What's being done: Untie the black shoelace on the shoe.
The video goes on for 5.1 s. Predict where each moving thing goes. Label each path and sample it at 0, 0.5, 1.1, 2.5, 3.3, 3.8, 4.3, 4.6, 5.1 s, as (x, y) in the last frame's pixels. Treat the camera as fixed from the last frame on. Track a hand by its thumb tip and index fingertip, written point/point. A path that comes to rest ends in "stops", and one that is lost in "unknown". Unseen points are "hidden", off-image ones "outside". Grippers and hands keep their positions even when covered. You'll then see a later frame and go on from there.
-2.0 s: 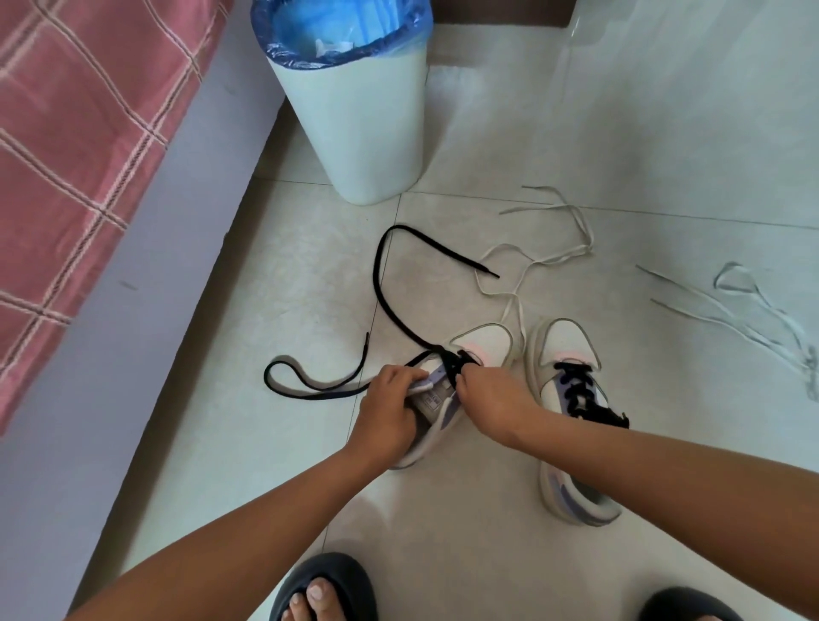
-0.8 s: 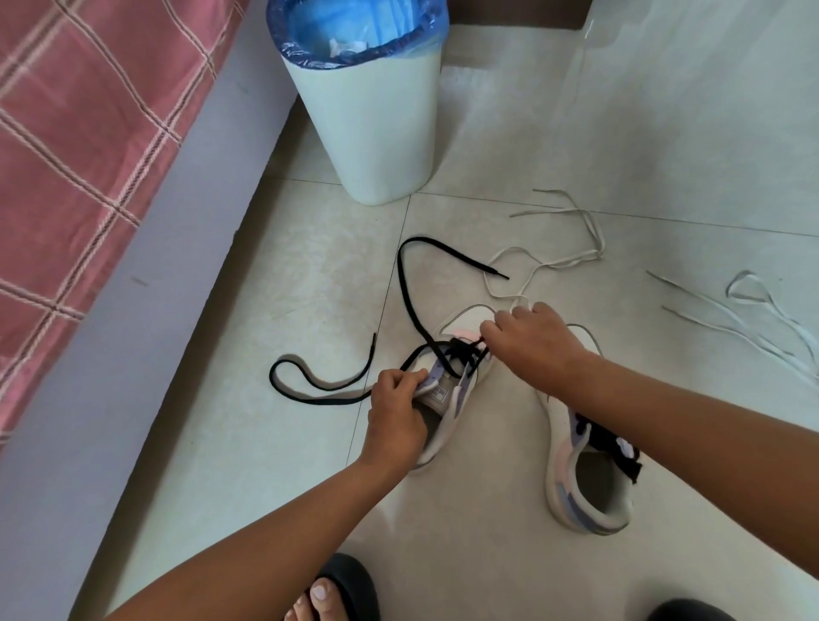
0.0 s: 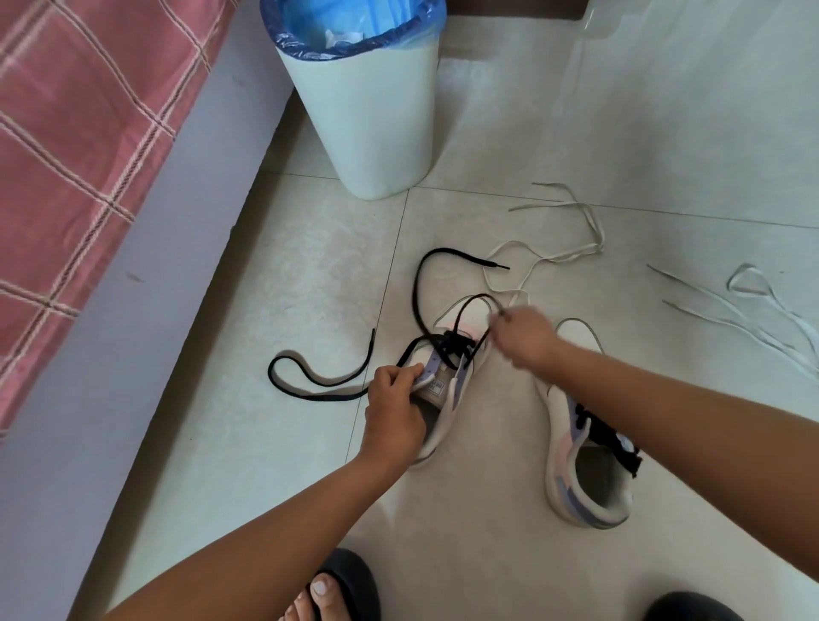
white and purple sneaker: (443, 380) (440, 382) (437, 383) (456, 402) (474, 401) (458, 397) (466, 401) (464, 392) (461, 381)
black shoelace: (453, 343) (448, 345) (450, 342) (448, 360) (441, 359) (448, 349) (464, 329) (476, 324) (474, 320)
left hand: (405, 403)/(420, 365) (402, 406)/(415, 367) (398, 406)/(413, 368) (427, 397)/(424, 376) (389, 329)/(391, 333) (480, 258)/(482, 252) (437, 366)/(426, 380) (434, 364)/(431, 373) (426, 359)/(425, 376)
right hand: (496, 313)/(497, 338) (531, 283)/(528, 293) (534, 299)/(527, 307) (488, 367)/(481, 352) (452, 356)/(458, 353) (456, 411)/(460, 401) (472, 369)/(487, 361) (449, 408)/(467, 388) (465, 388)/(467, 377)

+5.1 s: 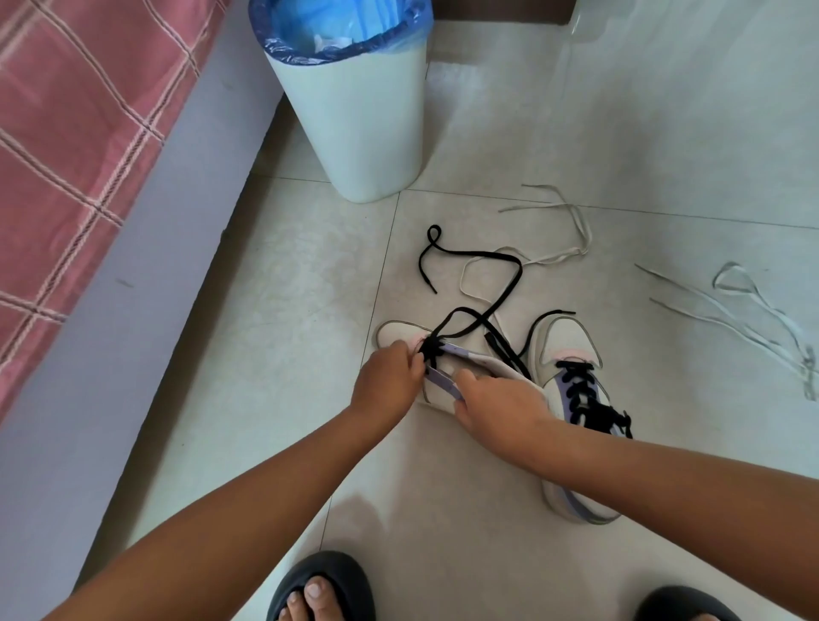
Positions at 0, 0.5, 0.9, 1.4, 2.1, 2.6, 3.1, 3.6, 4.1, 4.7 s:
white and purple sneaker: (453, 382) (453, 370) (451, 372) (451, 368) (452, 372) (459, 372) (459, 374) (464, 374) (461, 376) (433, 401)
black shoelace: (466, 320) (468, 320) (467, 321) (459, 323) (453, 322) (450, 329) (440, 340) (451, 328) (438, 342) (444, 350)
left hand: (419, 360)/(418, 377) (384, 365)/(391, 362) (407, 354)/(405, 360) (415, 346)/(423, 366) (393, 371)/(408, 367) (390, 380)/(391, 366) (314, 372)/(326, 360) (421, 379)/(419, 369) (349, 384)/(357, 376) (443, 383)/(423, 364)
right hand: (457, 388)/(459, 377) (451, 384)/(458, 380) (450, 381)/(456, 376) (451, 376)/(457, 374) (454, 383)/(462, 380) (466, 380)/(478, 381) (471, 381)/(485, 385) (467, 382)/(480, 383) (471, 386)/(485, 390) (472, 360)/(466, 372)

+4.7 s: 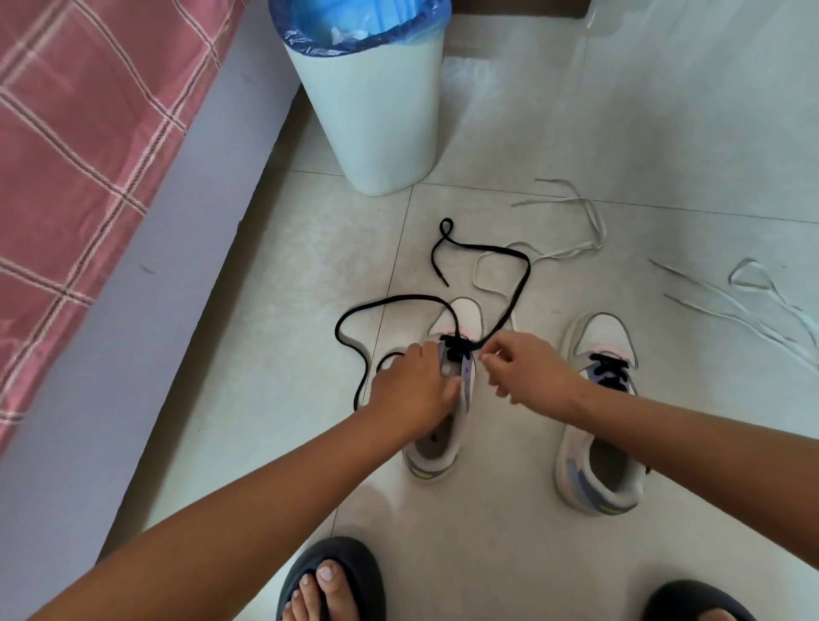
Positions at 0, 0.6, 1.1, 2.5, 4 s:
black shoelace: (457, 341) (458, 336) (429, 322) (425, 326) (440, 337)
left hand: (455, 373)/(435, 355) (413, 373)/(423, 348) (413, 371)/(423, 347) (439, 425)/(428, 405) (434, 418)/(422, 401)
right hand: (484, 351)/(479, 362) (461, 310)/(467, 308) (462, 354)/(483, 367) (472, 351)/(481, 359) (531, 330)/(538, 343)

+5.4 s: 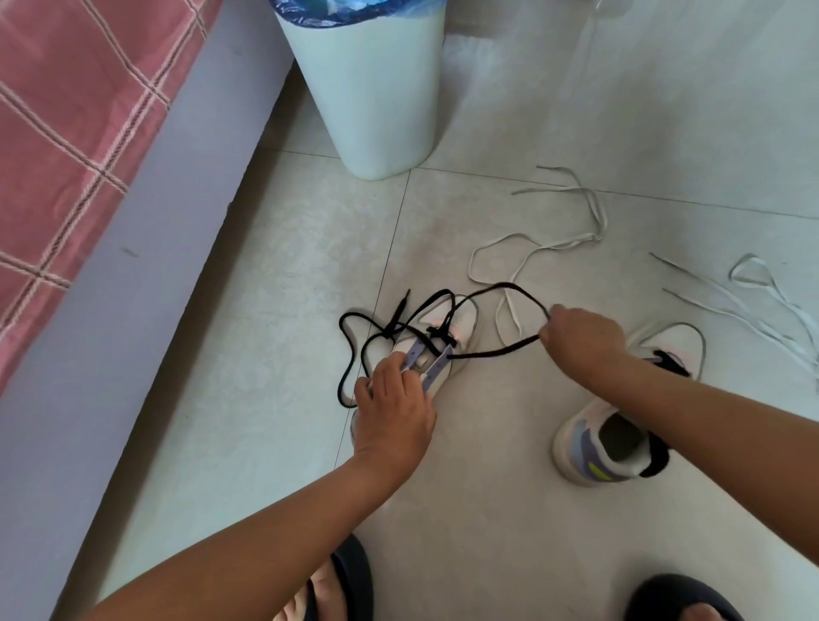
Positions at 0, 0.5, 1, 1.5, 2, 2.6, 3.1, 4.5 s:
white and purple sneaker: (422, 369) (422, 367) (420, 371) (421, 369) (419, 371) (437, 395) (433, 396) (438, 407)
black shoelace: (435, 333) (432, 331) (442, 342) (443, 342) (445, 345) (442, 347) (427, 333) (471, 365)
left hand: (421, 407)/(405, 397) (418, 409)/(404, 396) (418, 412)/(402, 396) (419, 411)/(404, 397) (421, 413)/(405, 398) (430, 362)/(418, 348) (430, 377)/(422, 351) (445, 351)/(446, 339)
right hand: (552, 319)/(558, 323) (483, 376)/(458, 367) (453, 381)/(461, 386) (447, 351)/(455, 335) (498, 398)/(495, 395) (500, 348)/(500, 346) (418, 344)/(419, 343) (483, 374)/(482, 372)

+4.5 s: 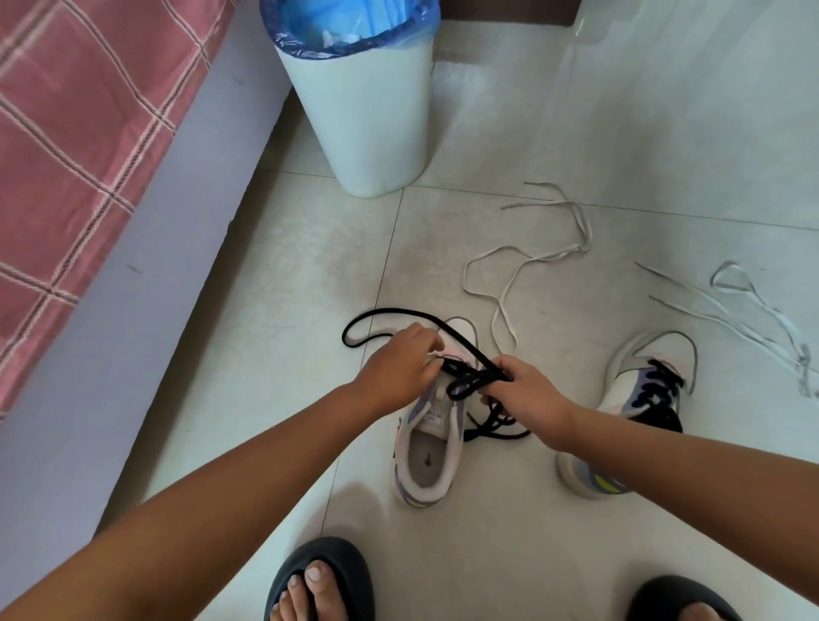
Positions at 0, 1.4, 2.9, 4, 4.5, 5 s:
white and purple sneaker: (435, 415) (450, 385) (482, 395) (504, 397) (502, 398) (513, 399)
black shoelace: (466, 373) (423, 328) (421, 337) (379, 347) (385, 377) (357, 354)
left hand: (440, 359)/(441, 348) (392, 322)/(386, 319) (451, 221)/(450, 204) (275, 306)/(277, 297) (435, 333)/(436, 333) (316, 289)/(306, 289)
right hand: (478, 381)/(477, 379) (472, 364)/(458, 350) (501, 369)/(493, 358) (534, 370)/(515, 363) (526, 375)/(506, 366) (528, 377)/(522, 366)

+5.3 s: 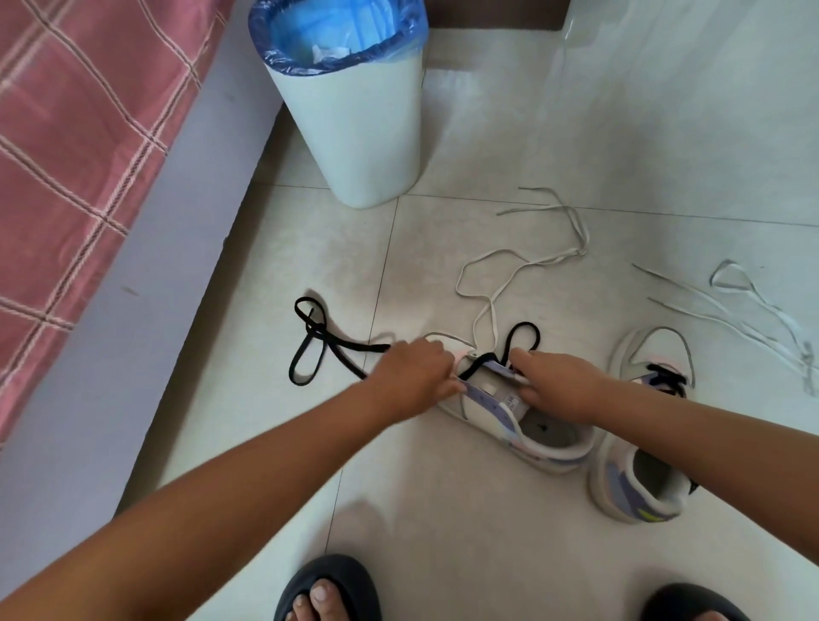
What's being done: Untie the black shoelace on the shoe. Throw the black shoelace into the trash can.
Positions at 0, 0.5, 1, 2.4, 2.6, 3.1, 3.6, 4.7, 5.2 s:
white and purple sneaker: (504, 405) (501, 402) (533, 371) (464, 394) (451, 397) (444, 339) stops
black shoelace: (335, 346) (334, 344) (321, 357) (333, 366) (342, 377) (429, 268) (468, 138) (329, 16) (329, 16)
white trash can with blue liner: (349, 100) (349, 100) (349, 100) (349, 100) (349, 100) (349, 100) (349, 100) (354, 70) (346, 62)
left hand: (463, 379)/(444, 364) (439, 377)/(435, 373) (257, 380)/(264, 382) (330, 374)/(347, 330) (331, 371)/(339, 360) (411, 280)/(433, 266) (446, 198)/(449, 195) (340, 112)/(326, 111) (490, 289)/(474, 254)
right hand: (515, 386)/(517, 374) (513, 384)/(514, 371) (551, 355)/(559, 343) (484, 378)/(495, 376) (467, 393)/(482, 392) (419, 330)/(457, 203) (435, 138)/(408, 156) (424, 51)/(411, 51) (555, 295)/(547, 298)

